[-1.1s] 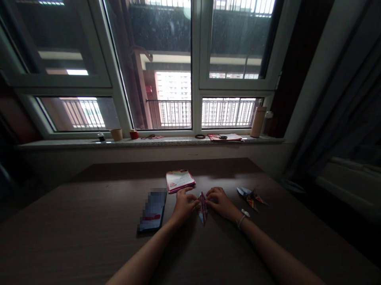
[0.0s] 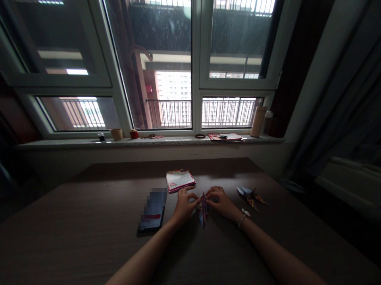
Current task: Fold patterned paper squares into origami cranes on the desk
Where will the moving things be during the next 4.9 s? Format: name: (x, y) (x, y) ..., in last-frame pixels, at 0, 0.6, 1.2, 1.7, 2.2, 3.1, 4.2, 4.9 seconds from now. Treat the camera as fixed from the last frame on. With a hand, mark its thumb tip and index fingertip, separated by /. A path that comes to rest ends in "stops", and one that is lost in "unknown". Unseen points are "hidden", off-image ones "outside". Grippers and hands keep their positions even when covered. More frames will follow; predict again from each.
partly folded patterned origami paper: (203, 209) (203, 210) (205, 213) (206, 214) (205, 212) (205, 213) (206, 218) (206, 219)

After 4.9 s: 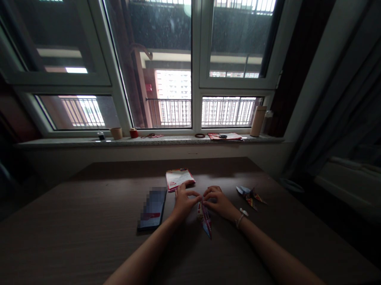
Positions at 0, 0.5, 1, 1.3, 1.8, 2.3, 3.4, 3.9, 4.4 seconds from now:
partly folded patterned origami paper: (205, 218) (202, 216) (202, 206) (203, 203) stops
left hand: (200, 196)/(200, 197) (199, 193)/(199, 195) (200, 196)/(201, 195) (198, 202)/(199, 201) (201, 201)/(199, 204) (203, 201)/(202, 201) (199, 202)/(201, 198) (199, 201)/(199, 199) (201, 204)/(200, 199)

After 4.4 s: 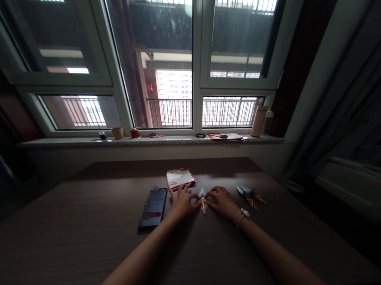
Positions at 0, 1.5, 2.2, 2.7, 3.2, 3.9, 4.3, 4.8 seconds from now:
right hand: (207, 202)/(205, 197) (205, 207)/(204, 198) (204, 209)/(203, 197) (205, 213)/(203, 198) (207, 199)/(206, 198) stops

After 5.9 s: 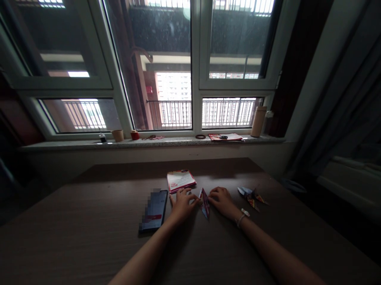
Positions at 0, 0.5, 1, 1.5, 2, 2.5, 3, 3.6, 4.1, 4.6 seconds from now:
left hand: (198, 200)/(199, 201) (197, 199)/(198, 191) (199, 201)/(200, 199) (199, 200)/(200, 199) (202, 204)/(202, 196) (202, 209)/(205, 205) (203, 206)/(201, 205) (203, 204)/(204, 202) (203, 205)/(204, 202) (204, 207)/(206, 204)

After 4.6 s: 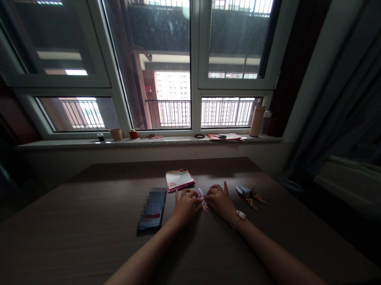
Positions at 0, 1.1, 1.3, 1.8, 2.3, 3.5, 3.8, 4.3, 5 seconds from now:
left hand: (202, 206)/(204, 203) (201, 205)/(202, 201) (200, 206)/(201, 200) (199, 203)/(198, 203) (200, 204)/(199, 203) (200, 205)/(203, 202) (201, 205)/(203, 202) (199, 201)/(198, 201) (199, 202)/(200, 194)

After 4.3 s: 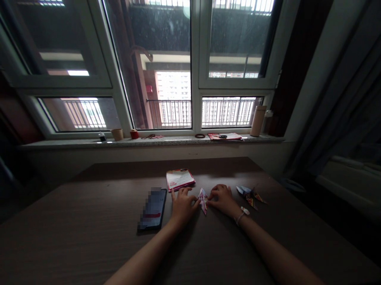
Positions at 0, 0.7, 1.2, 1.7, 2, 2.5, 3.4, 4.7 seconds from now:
left hand: (199, 200)/(198, 201) (199, 201)/(200, 193) (201, 204)/(198, 192) (199, 203)/(200, 193) (200, 202)/(201, 193) (201, 202)/(201, 193) (201, 202)/(201, 194) (198, 202)/(195, 192)
right hand: (206, 200)/(209, 201) (208, 199)/(204, 198) (202, 204)/(200, 193) (207, 201)/(202, 193) (206, 202)/(202, 192) (206, 198)/(205, 190) (210, 198)/(212, 189) (206, 200)/(202, 192)

